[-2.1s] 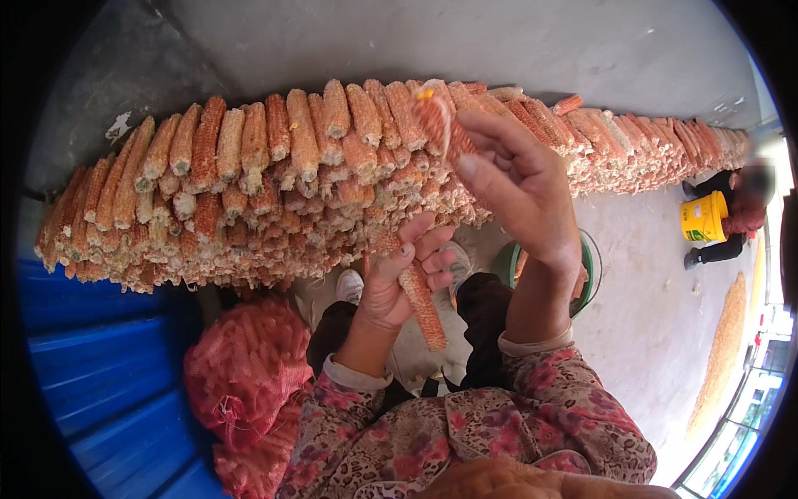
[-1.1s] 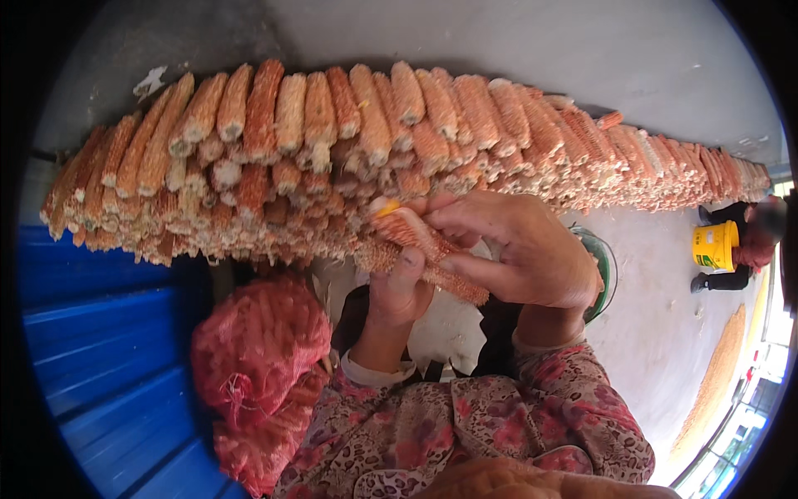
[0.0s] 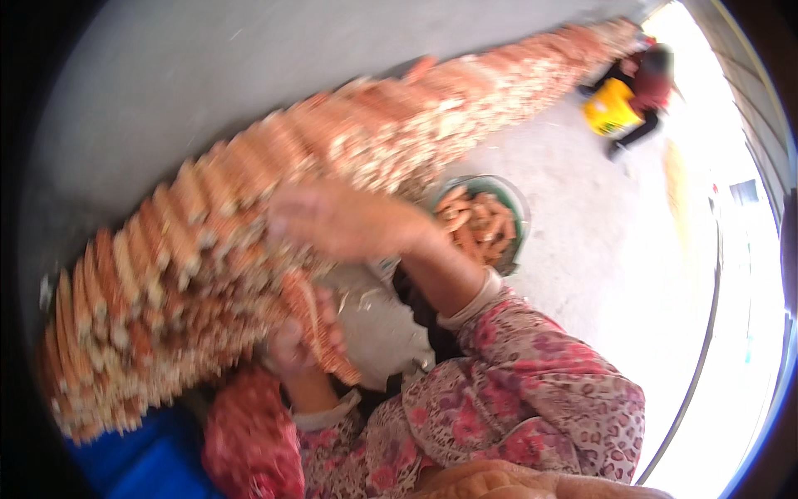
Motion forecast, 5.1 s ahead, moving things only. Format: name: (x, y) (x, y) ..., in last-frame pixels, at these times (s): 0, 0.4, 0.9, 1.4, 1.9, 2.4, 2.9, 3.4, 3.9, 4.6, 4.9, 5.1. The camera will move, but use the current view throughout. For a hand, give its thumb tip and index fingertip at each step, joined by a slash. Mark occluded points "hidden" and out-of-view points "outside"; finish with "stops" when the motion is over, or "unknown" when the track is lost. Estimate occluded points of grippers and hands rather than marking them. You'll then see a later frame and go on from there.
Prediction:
red corn cob with a husk strand: (307, 314) (371, 333) (385, 308) (379, 205) (331, 116) (344, 116) (344, 116) (344, 116) (344, 116) hidden hidden hidden
slim pale orange corn cob: hidden hidden hidden (337, 325) (334, 318) (345, 308) (348, 305) (402, 63) (362, 99) hidden hidden hidden
left hand: (283, 328)/(317, 294) (357, 321)/(366, 304) (382, 291)/(389, 282) (327, 292)/(347, 272) (325, 284)/(342, 264) (322, 273)/(343, 244) (262, 289)/(308, 241) (298, 273)/(350, 243) (317, 259)/(360, 238) (301, 260)/(319, 250) (304, 254)/(318, 244) (335, 258)/(341, 251)
right hand: (276, 244)/(279, 241) (592, 252)/(591, 245) (554, 258)/(551, 232) (413, 216)/(410, 181) (350, 120)/(348, 104) (362, 104)/(356, 92) (318, 294)/(301, 264) (438, 92)/(447, 78) (389, 116)/(383, 107) (446, 97)/(437, 85) (484, 190)/(479, 182) (498, 257)/(492, 249)

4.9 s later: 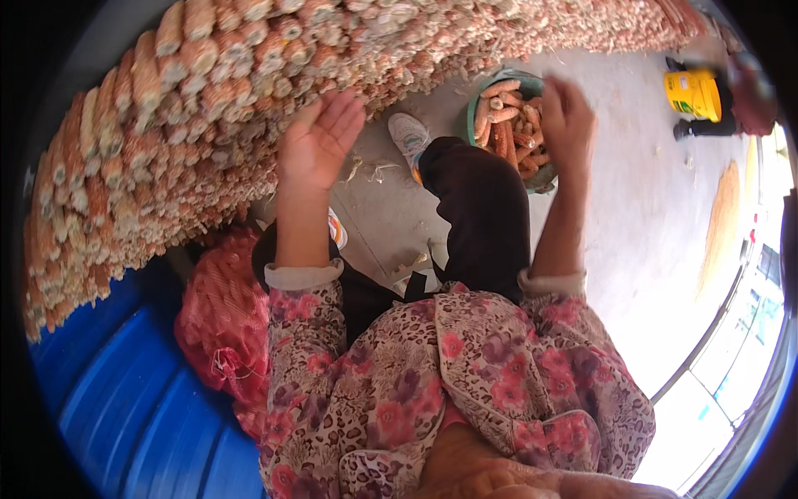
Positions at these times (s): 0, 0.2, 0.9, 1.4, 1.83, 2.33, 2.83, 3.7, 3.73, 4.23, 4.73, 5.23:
red corn cob with a yellow kernel: hidden hidden hidden hidden hidden hidden hidden (597, 170) (602, 174) (470, 230) (389, 277) (377, 200)
long orange corn cob with a husk tuft: hidden hidden hidden hidden hidden hidden hidden (593, 164) (599, 167) (445, 253) (364, 292) (315, 281)
short red corn cob with a white end: hidden hidden hidden hidden hidden hidden hidden (580, 158) (584, 163) (423, 279) (353, 304) (292, 288)
long pinkish corn cob: hidden hidden hidden hidden hidden hidden hidden (559, 143) (558, 140) (354, 304) (324, 311) (268, 294)
pale tapered corn cob: hidden hidden hidden hidden hidden hidden hidden (557, 179) (561, 185) (422, 318) (379, 329) (321, 316)
left hand: (317, 101)/(337, 94) (352, 111)/(363, 106) (345, 235)/(343, 220) (265, 271)/(243, 266) (269, 260)/(246, 256) (269, 261)/(247, 257) (268, 261)/(248, 257) (271, 262)/(250, 260) (273, 262)/(251, 259) (356, 321)/(380, 253) (364, 317)/(355, 278) (303, 302)/(299, 271)
right hand: (553, 88)/(548, 79) (543, 172)/(539, 161) (527, 213)/(529, 204) (508, 144)/(514, 128) (522, 117)/(528, 109) (514, 154)/(526, 139) (495, 151)/(514, 127) (578, 184)/(578, 157) (584, 190)/(581, 160) (446, 312)/(406, 265) (383, 339)/(359, 295) (372, 249)/(371, 181)

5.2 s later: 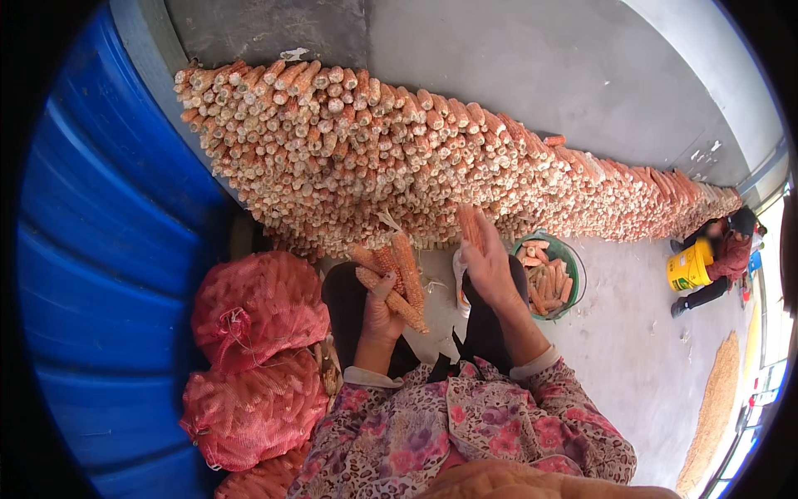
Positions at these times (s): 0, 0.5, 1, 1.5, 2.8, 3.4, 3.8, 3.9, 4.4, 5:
red corn cob with a yellow kernel: (471, 232) (452, 95) (428, 73) (424, 77) (417, 97) stops
long orange corn cob with a husk tuft: (408, 268) (455, 217) (462, 209) (475, 218) (482, 216) (538, 166) (455, 102) stops
short red corn cob with a white end: (389, 266) (442, 200) (447, 191) (462, 200) (470, 200) (477, 207) (476, 203) (475, 201) (475, 207) (468, 182)
long pinkish corn cob: (369, 261) (430, 189) (436, 184) (451, 195) (457, 194) (466, 196) (464, 193) (463, 197) (458, 187) (452, 174)
pale tapered corn cob: (391, 299) (433, 232) (441, 225) (453, 233) (457, 228) (461, 232) (461, 231) (459, 232) (460, 228) (454, 215)
left hand: (392, 275)/(398, 260) (446, 209)/(449, 199) (451, 200)/(456, 191) (466, 211)/(469, 202) (468, 209)/(475, 205) (475, 213)/(479, 213) (474, 211)/(477, 211) (473, 212)/(475, 212) (470, 211)/(476, 210) (459, 199)/(473, 197)
right hand: (467, 243)/(476, 216) (459, 91)/(450, 94) (436, 64)/(421, 66) (429, 70)/(421, 64) (485, 207)/(495, 194) (555, 160)/(561, 149) (459, 110)/(460, 95) (449, 118)/(452, 100) (449, 119)/(456, 93) (472, 168)/(480, 164)

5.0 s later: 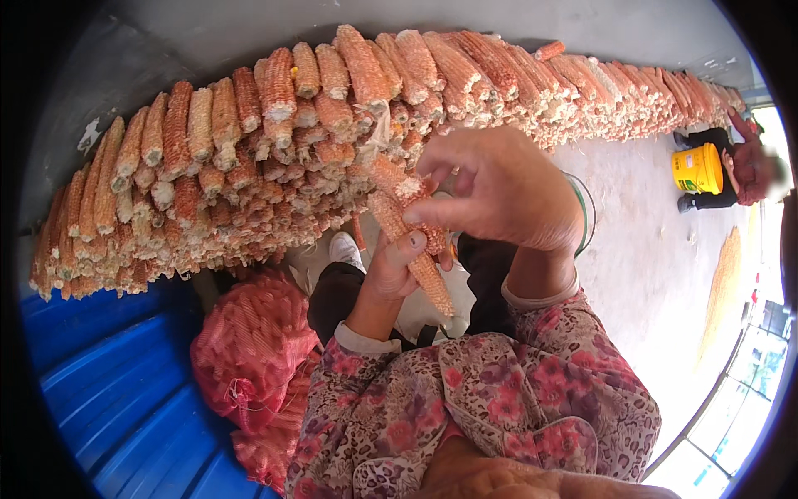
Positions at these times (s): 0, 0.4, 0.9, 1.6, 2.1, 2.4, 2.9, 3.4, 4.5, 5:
short red corn cob with a white end: (423, 215) (488, 62) (390, 49) stops
long pinkish corn cob: (393, 178) (424, 202) (424, 205) (412, 208) (417, 206) (468, 40) (337, 51) stops
pale tapered corn cob: (413, 256) (421, 251) (422, 262) (413, 255) (415, 252) (422, 249) (419, 255) (414, 256) (438, 200) (307, 63)
left hand: (415, 236)/(437, 202) (429, 229)/(449, 207) (429, 230)/(446, 213) (417, 230)/(435, 211) (416, 237)/(440, 211) (418, 224)/(444, 206) (409, 227)/(435, 205) (400, 232)/(429, 207) (349, 218)/(437, 184) (389, 199)/(440, 176)
right hand: (425, 202)/(439, 181) (494, 58)/(484, 23) (404, 64)/(410, 41) (448, 59)/(446, 26) (415, 194)/(419, 173) (507, 71)/(521, 19) (352, 93)/(351, 53) (345, 95)/(346, 49) (449, 214)/(437, 137) (278, 113)/(250, 69)

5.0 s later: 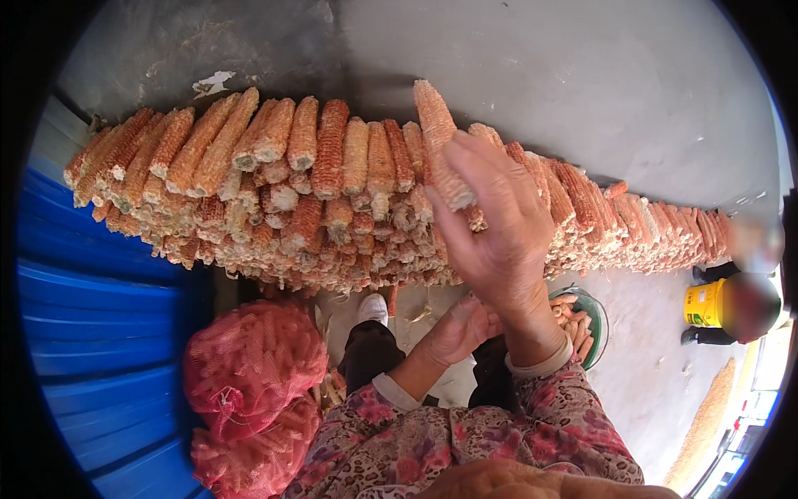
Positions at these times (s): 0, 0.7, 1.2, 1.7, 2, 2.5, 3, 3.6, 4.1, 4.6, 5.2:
pale tapered corn cob: (443, 143) (425, 164) (403, 142) hidden hidden hidden hidden hidden hidden hidden hidden
left hand: (468, 289)/(509, 282) (467, 289)/(506, 276) (427, 301)/(431, 280) (355, 363)/(335, 345) (354, 356)/(335, 339) (374, 348)/(356, 331) (398, 343)/(382, 324) (405, 341)/(391, 324) (401, 342)/(388, 326) (393, 350)/(379, 332) (383, 350)/(369, 334)
right hand: (444, 193)/(454, 150) (426, 212)/(435, 175) (558, 341)/(578, 320) (543, 386)/(551, 380) (538, 363)/(547, 357) (518, 352)/(537, 329) (523, 347)/(541, 337) (523, 360)/(522, 364) (522, 358)/(525, 355) (529, 361)/(544, 351) (544, 365)/(553, 360)

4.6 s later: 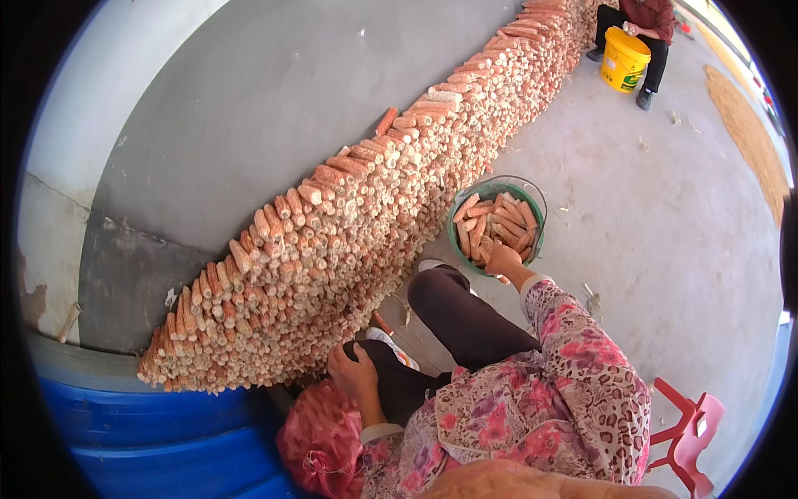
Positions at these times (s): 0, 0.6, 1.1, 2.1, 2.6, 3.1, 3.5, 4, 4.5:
slim light orange corn cob: hidden (488, 253) (393, 318) (380, 399) (350, 421) (227, 356) (212, 266) (226, 263) (217, 262)
brownish corn cob: hidden (496, 237) (394, 293) (385, 361) hidden hidden hidden hidden hidden
left hand: (355, 348)/(339, 344) (352, 353)/(338, 351) (382, 344)/(382, 319) (373, 392)/(377, 371) (334, 425)/(338, 400) (224, 357)/(211, 349) (212, 265)/(209, 272) (225, 261)/(216, 266) (213, 246)/(215, 262)
right hand: (491, 270)/(500, 251) (487, 262)/(499, 252) (412, 346)/(404, 304) (400, 370)/(388, 347) (365, 336)/(362, 329) (390, 356)/(384, 348) (364, 333)/(363, 331) (360, 342)/(358, 339) (358, 340)/(355, 334)

